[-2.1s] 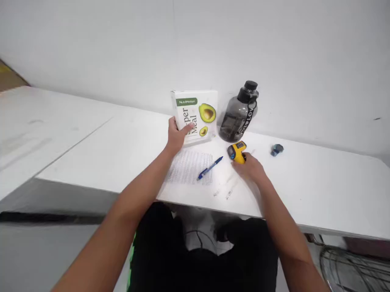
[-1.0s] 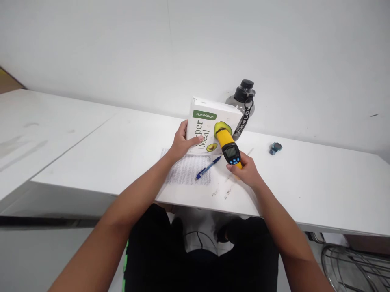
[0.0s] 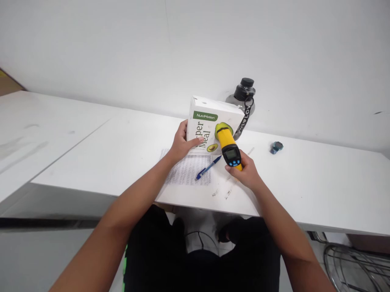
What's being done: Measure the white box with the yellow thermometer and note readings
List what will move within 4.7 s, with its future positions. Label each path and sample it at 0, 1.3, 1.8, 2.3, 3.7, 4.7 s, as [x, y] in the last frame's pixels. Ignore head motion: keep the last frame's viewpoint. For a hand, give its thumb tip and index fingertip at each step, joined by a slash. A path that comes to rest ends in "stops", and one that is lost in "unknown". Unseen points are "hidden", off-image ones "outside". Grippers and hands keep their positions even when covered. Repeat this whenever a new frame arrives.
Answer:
white avocado-print box: [212, 127] [190, 118] [191, 118] [190, 118] [195, 115] [195, 115]
yellow infrared thermometer: [230, 149] [242, 146] [243, 144] [243, 144] [236, 154] [236, 154]
blue pen: [208, 168] [208, 168] [208, 168] [208, 168] [207, 170] [229, 172]
left hand: [202, 139]/[194, 122] [193, 133]/[172, 109] [195, 132]/[171, 105] [196, 132]/[171, 103] [196, 132]/[175, 107] [196, 131]/[175, 106]
right hand: [225, 166]/[225, 155] [230, 154]/[235, 148] [232, 151]/[237, 151] [231, 154]/[236, 150] [217, 167]/[213, 163] [208, 170]/[216, 181]

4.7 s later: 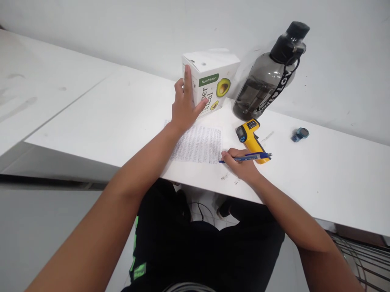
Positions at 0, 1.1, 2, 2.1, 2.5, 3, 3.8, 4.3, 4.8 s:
yellow infrared thermometer: [251, 138] [251, 138] [251, 138] [251, 138] [251, 138] [251, 138] [251, 134] [249, 134] [242, 125]
blue pen: [246, 157] [246, 157] [257, 153] [247, 152] [218, 150] [221, 128] [220, 134] stops
sheet of paper with handwriting: [199, 145] [199, 145] [199, 145] [199, 145] [199, 145] [201, 145] [209, 173] [224, 172] [223, 177]
left hand: [211, 102]/[187, 62] [210, 103]/[187, 65] [210, 102]/[187, 67] [210, 102]/[187, 68] [206, 101]/[178, 66] [193, 142]/[185, 133] [199, 192]/[203, 180] [224, 145]/[225, 138] unknown
right hand: [220, 152]/[227, 164] [221, 151]/[227, 164] [233, 142]/[232, 156] unknown

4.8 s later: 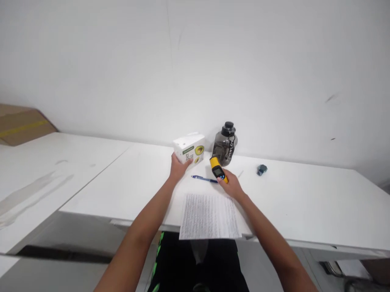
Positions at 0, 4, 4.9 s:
yellow infrared thermometer: [218, 170] [239, 176] [239, 176]
blue pen: [205, 178] [204, 178] [220, 190]
right hand: [218, 177]/[217, 172] [214, 181]/[216, 182] [206, 183]/[201, 193]

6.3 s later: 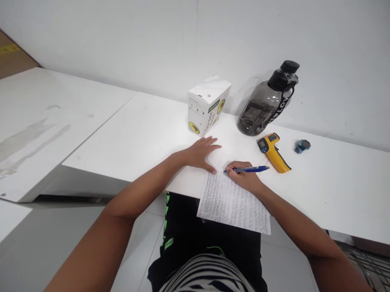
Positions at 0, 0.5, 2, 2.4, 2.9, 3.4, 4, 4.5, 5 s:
white avocado-print box: [208, 106] [208, 106] [208, 106] [207, 107] [203, 108] [195, 110] [211, 126] [217, 130] [217, 130]
yellow infrared thermometer: [272, 151] [272, 151] [272, 151] [272, 151] [272, 145] [268, 146] [241, 152] stops
blue pen: [247, 170] [244, 169] [282, 174] [250, 169] [270, 172] stops
left hand: [219, 175]/[221, 146] [219, 175]/[221, 146] [221, 163]/[221, 140] [206, 131]/[190, 111] [202, 131]/[183, 110] [191, 116]/[180, 115] [196, 124]/[193, 121] [203, 135]/[196, 124] [204, 135]/[198, 125]
right hand: [226, 169]/[227, 174] [227, 168]/[228, 174] [242, 151]/[239, 152] [240, 155]/[237, 145] [264, 151]/[273, 147] [262, 153]/[274, 148] [238, 165]/[235, 147] [237, 166]/[236, 156] [234, 166]/[236, 157]

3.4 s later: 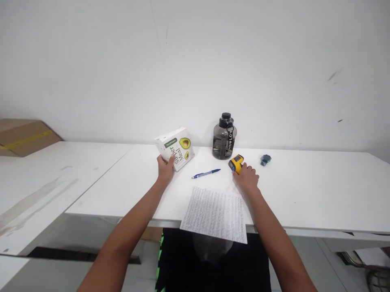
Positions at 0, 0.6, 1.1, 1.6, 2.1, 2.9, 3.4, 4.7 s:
white avocado-print box: [176, 149] [186, 157] [192, 160] [193, 160] [194, 159] [183, 152] [182, 152] [185, 149]
yellow infrared thermometer: [237, 164] [209, 171] [207, 172] [207, 171] [206, 169] [224, 159] [225, 158] [219, 164]
left hand: [173, 154]/[166, 155] [174, 158]/[175, 157] [181, 164]/[178, 158] [182, 165]/[179, 159] [183, 166]/[179, 159] [179, 160]/[168, 154] [179, 158]/[168, 153] [183, 161]/[169, 151]
right hand: [235, 171]/[244, 165] [211, 182]/[207, 169] [210, 183]/[209, 176] [208, 184]/[210, 176] [209, 183]/[211, 177] [219, 167]/[223, 167] [222, 166]/[228, 160] [231, 169]/[235, 162]

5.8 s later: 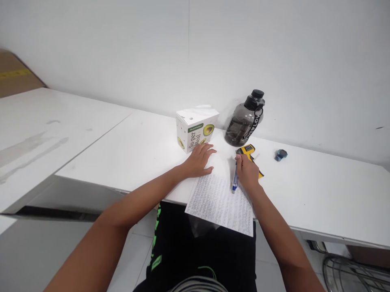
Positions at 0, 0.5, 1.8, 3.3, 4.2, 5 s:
blue pen: [236, 175] [234, 160] [223, 167] [217, 166] [221, 165] [234, 168]
right hand: [238, 156]/[236, 157] [239, 158]/[240, 153] [218, 164]/[224, 173] [220, 163]/[224, 173] [220, 164]/[226, 173] [227, 163]/[223, 156]

